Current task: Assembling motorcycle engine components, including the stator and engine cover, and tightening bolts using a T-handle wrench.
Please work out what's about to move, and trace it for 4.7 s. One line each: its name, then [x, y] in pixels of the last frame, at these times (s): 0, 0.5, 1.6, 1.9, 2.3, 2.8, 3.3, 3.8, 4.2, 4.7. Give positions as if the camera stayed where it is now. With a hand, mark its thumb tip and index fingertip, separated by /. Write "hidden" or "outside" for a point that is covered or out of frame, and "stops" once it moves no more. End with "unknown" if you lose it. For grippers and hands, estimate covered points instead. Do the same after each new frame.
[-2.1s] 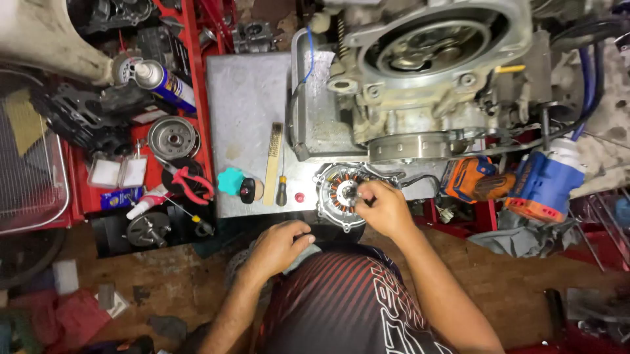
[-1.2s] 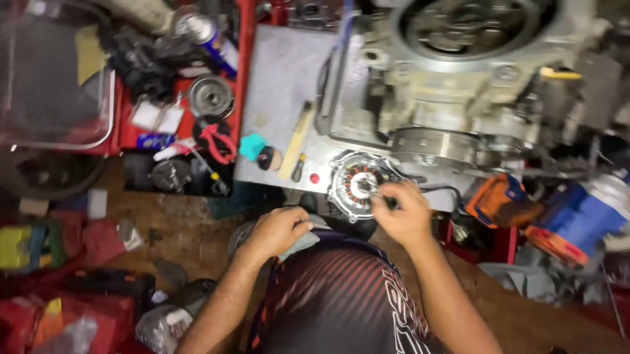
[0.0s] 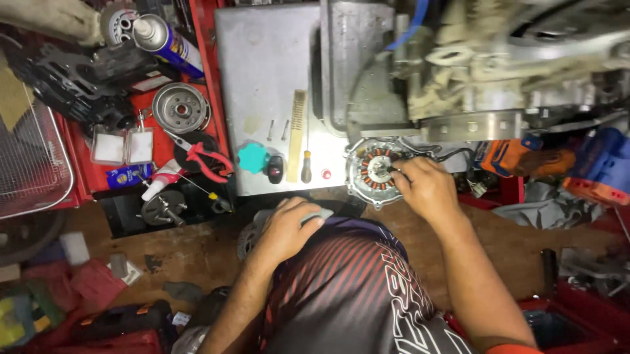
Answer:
grey cloth rag: [317, 215] [340, 220] [316, 238] [312, 239] [305, 243] [293, 248] [280, 251] [293, 244] [300, 246] [288, 258]
bunch of small steel bolts: hidden hidden hidden hidden [385, 162] [307, 145] [277, 132] stops
left hand: [320, 220]/[322, 210] [340, 215]/[338, 206] [315, 228]/[314, 220] [312, 231]/[311, 222] [305, 233]/[304, 225] [290, 236]/[290, 228] [276, 239]/[276, 231] [293, 230]/[291, 222] [300, 233]/[299, 225] [288, 244]/[287, 242]
right hand: [393, 175]/[395, 169] [377, 171]/[380, 170] [383, 177]/[384, 172] [385, 177]/[389, 183] [388, 181]/[393, 178] [308, 155]/[310, 152] [282, 146]/[275, 143] [403, 176]/[404, 172] [387, 176]/[390, 174] [291, 146]/[294, 147]

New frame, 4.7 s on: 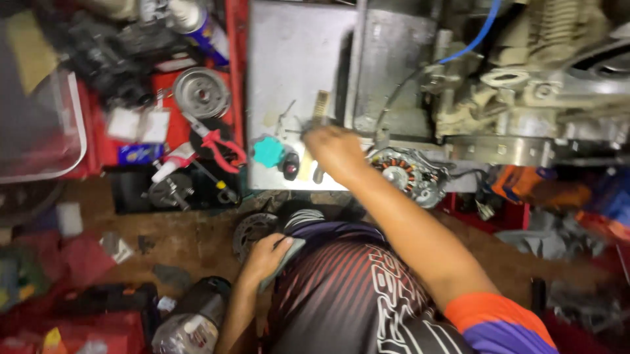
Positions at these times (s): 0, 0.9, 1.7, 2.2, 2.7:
thin ring-shaped gasket: hidden [400, 184] [406, 192] [400, 191] [399, 204]
grey cloth rag: [289, 254] [352, 226] [358, 233] [353, 231] [344, 239]
left hand: [292, 240]/[290, 238] [355, 208]/[355, 189] [355, 211]/[357, 200] [354, 209]/[354, 198] [347, 214]/[347, 208]
right hand: [310, 142]/[313, 144] [447, 202]/[452, 192] [459, 213]/[455, 212] [442, 211]/[439, 213] [450, 225]/[446, 225]

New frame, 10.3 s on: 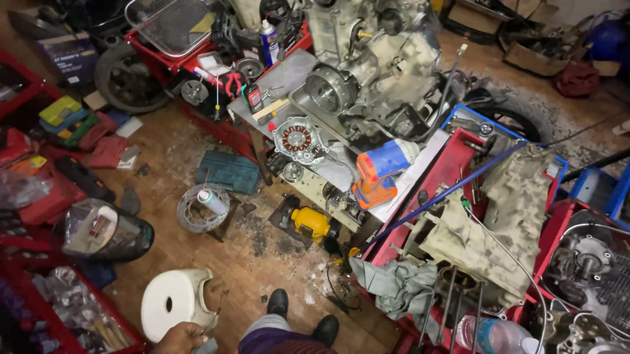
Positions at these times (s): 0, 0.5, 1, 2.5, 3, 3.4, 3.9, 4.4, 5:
thin ring-shaped gasket: hidden hidden hidden hidden hidden [269, 171] [294, 124] [314, 103] [346, 108]
grey cloth rag: [206, 347] [186, 340] [183, 245] hidden [216, 224] [228, 201] [235, 125] [263, 105] [308, 119]
left hand: [211, 337]/[206, 341] [200, 317]/[199, 314] [188, 236]/[194, 232] unknown

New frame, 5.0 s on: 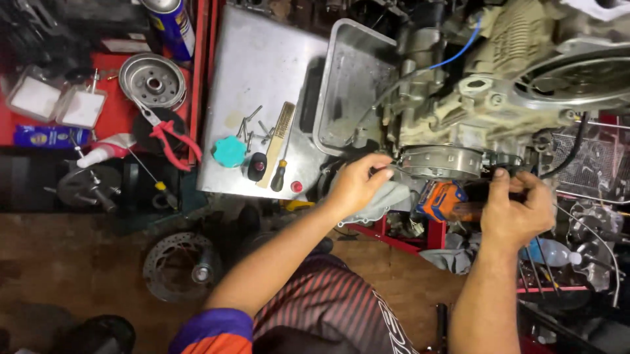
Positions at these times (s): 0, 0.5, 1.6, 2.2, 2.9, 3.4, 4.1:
grey cloth rag: [386, 200] [393, 192] [392, 185] [387, 190] [348, 222] [364, 290] [281, 259]
left hand: [389, 172]/[390, 161] [392, 164]/[392, 161] [387, 164]/[388, 159] [389, 161]/[390, 162] [348, 187]/[352, 179] [348, 272]/[352, 268] [316, 253]/[307, 234]
right hand: [504, 170]/[519, 176] [498, 170]/[513, 175] [499, 167]/[517, 168] [498, 164]/[513, 173] [410, 241]/[417, 233] [362, 271]/[378, 243] [393, 235]/[413, 209]

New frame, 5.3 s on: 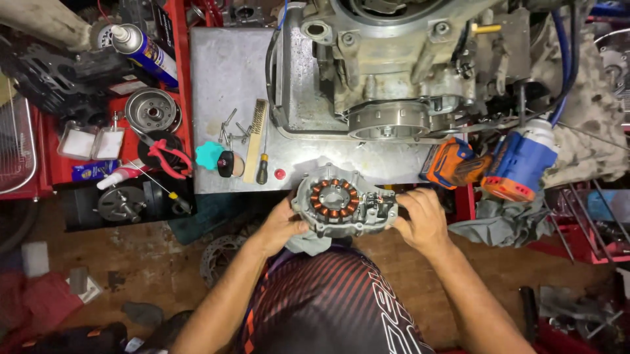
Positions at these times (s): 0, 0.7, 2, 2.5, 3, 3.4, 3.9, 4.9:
silver engine cover with copper stator: [343, 203] [359, 204] [402, 163] [400, 142] [405, 140] [404, 142] [385, 136] [396, 141]
grey cloth rag: [309, 243] [325, 245] [364, 210] [360, 199] [358, 197] [365, 201] [365, 190] [361, 197]
left hand: [312, 226]/[308, 188] [322, 227]/[338, 194] [355, 177]/[357, 196] [347, 162]/[353, 175] [345, 157]/[355, 175] [335, 153]/[365, 172] [324, 133]/[358, 137] [331, 148]/[362, 162]
right hand: [390, 220]/[397, 195] [417, 232]/[432, 199] [450, 185]/[479, 146] [442, 153]/[474, 119] [448, 143]/[475, 115] [443, 146]/[478, 123] [431, 167]/[440, 149] [454, 145]/[428, 158]

